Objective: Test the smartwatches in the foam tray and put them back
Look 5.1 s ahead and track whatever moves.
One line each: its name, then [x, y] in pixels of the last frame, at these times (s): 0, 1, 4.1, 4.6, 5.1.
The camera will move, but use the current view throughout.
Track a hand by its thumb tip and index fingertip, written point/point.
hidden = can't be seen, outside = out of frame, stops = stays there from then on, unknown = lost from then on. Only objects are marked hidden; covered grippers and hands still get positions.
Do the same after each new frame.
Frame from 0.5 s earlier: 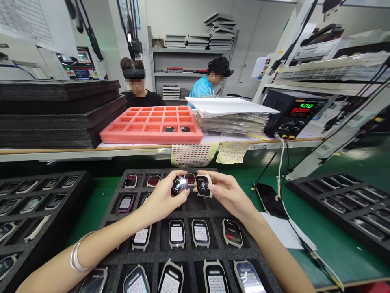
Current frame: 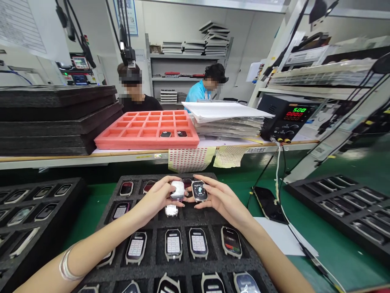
purple smartwatch: [177, 190] [174, 195] [175, 187] [176, 194] [179, 197]
silver smartwatch: [199, 190] [199, 200] hidden [199, 197] [201, 197]
left hand: [178, 186]/[183, 180] [181, 202]/[186, 187] [183, 195]/[180, 179] [178, 190]/[184, 183] [181, 197]/[187, 187]
right hand: [203, 185]/[194, 174] [204, 202]/[198, 188] unknown

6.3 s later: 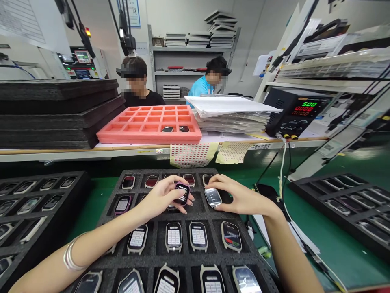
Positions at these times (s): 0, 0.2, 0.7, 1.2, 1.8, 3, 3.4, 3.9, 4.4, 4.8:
purple smartwatch: [181, 194] [182, 194] [196, 194] [188, 224] stops
silver smartwatch: [213, 197] [213, 201] [216, 223] stops
silver smartwatch: [189, 180] [189, 180] [189, 180] [189, 180] [196, 207] [166, 193] [167, 194] [165, 200] stops
silver smartwatch: [207, 179] [207, 179] [207, 179] [207, 179] [211, 206] [198, 191] [195, 193] [193, 198] [193, 202] [192, 203]
left hand: [189, 188]/[188, 185] [191, 190]/[189, 185] [203, 209]/[201, 187] [173, 177]/[162, 183] [194, 200]/[188, 198] [180, 194]/[181, 183] [178, 200]/[182, 180] [177, 204]/[182, 188] stops
right hand: [215, 207]/[204, 190] [216, 199]/[206, 183] [209, 171]/[205, 169] [209, 175]/[203, 173] [202, 203]/[206, 200] [204, 189]/[193, 173] [203, 192]/[192, 175] [201, 197]/[190, 181] [200, 200]/[188, 185] [199, 200]/[187, 186]

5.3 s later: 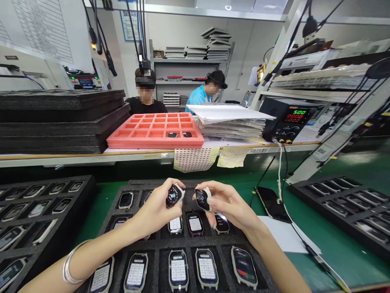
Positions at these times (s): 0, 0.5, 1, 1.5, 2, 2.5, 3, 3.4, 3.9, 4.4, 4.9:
silver smartwatch: [174, 195] [177, 193] [180, 198] [175, 200] [175, 200] [176, 203] [175, 203] [176, 204] [173, 200] [179, 194] [180, 197]
silver smartwatch: [203, 199] [203, 192] [203, 195] [201, 197] [201, 200] [201, 202] [202, 202] [201, 201] [203, 198] [202, 191] [204, 194]
left hand: [182, 200]/[185, 187] [179, 189]/[183, 183] [181, 196]/[186, 188] [182, 206]/[185, 194] [182, 207]/[185, 196] [182, 211]/[188, 198] [182, 210]/[186, 199] [183, 210]/[186, 199] [181, 207]/[185, 196] [181, 192]/[184, 185] [180, 193]/[183, 186]
right hand: [207, 199]/[196, 187] [205, 187]/[197, 181] [204, 193]/[194, 176] [205, 199]/[195, 184] [205, 201]/[194, 186] [205, 205]/[192, 189] [205, 206]/[192, 190] [204, 204]/[192, 188] [206, 202]/[195, 186] [205, 186]/[196, 178] [205, 189]/[195, 177]

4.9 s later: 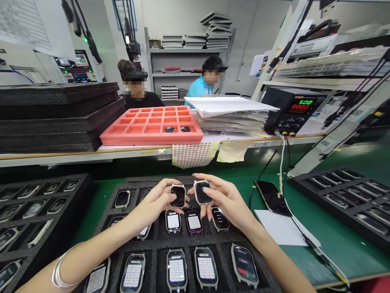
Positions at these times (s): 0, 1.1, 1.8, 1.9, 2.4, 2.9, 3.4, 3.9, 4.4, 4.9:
silver smartwatch: [177, 196] [169, 197] [169, 197] [168, 198] [170, 199] [168, 196] [172, 192] [175, 195] stops
silver smartwatch: [203, 192] [202, 197] [202, 198] [201, 199] [201, 198] [200, 199] [199, 196] [202, 195] [200, 194] [210, 187]
left hand: [178, 192]/[181, 184] [177, 203]/[180, 191] [177, 203]/[182, 188] [176, 203]/[181, 188] [178, 204]/[183, 191] [177, 200]/[181, 184] [180, 195]/[180, 180] [177, 192]/[183, 182] [178, 196]/[184, 184] [185, 193]/[183, 187]
right hand: [204, 187]/[194, 174] [206, 201]/[195, 185] [205, 202]/[194, 186] [205, 203]/[194, 187] [204, 202]/[193, 186] [203, 203]/[193, 188] [203, 194]/[191, 179] [202, 190]/[192, 178] [199, 193]/[193, 178] [208, 197]/[203, 178]

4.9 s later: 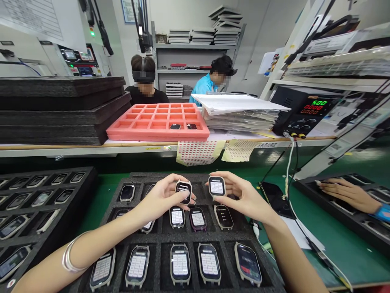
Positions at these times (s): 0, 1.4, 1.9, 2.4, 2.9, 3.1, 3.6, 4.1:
silver smartwatch: [150, 190] [188, 179] [186, 173] [187, 172] [183, 188] [184, 189] [183, 190] [181, 195]
silver smartwatch: hidden [170, 191] [164, 185] [158, 178] [157, 187] [157, 188] [158, 191] [159, 192]
left hand: [192, 190]/[189, 184] [189, 188]/[186, 162] [177, 191]/[179, 185] [168, 171]/[173, 170] [170, 188]/[170, 175] [168, 192]/[169, 173] [167, 196]/[171, 177] [168, 197]/[171, 178]
right hand: [214, 196]/[209, 176] [192, 176]/[188, 167] [192, 173]/[184, 156] [193, 175]/[183, 155] [188, 188]/[176, 172] [189, 188]/[177, 172] [186, 191]/[176, 175] [185, 196]/[174, 179]

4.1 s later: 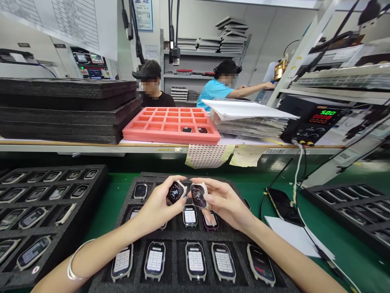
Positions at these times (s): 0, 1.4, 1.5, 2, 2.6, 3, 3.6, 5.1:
left hand: [185, 197]/[187, 179] [180, 195]/[184, 179] [180, 194]/[183, 177] [180, 193]/[182, 177] [176, 186]/[183, 175] [181, 191]/[186, 181] [181, 199]/[184, 183] [178, 199]/[183, 182]

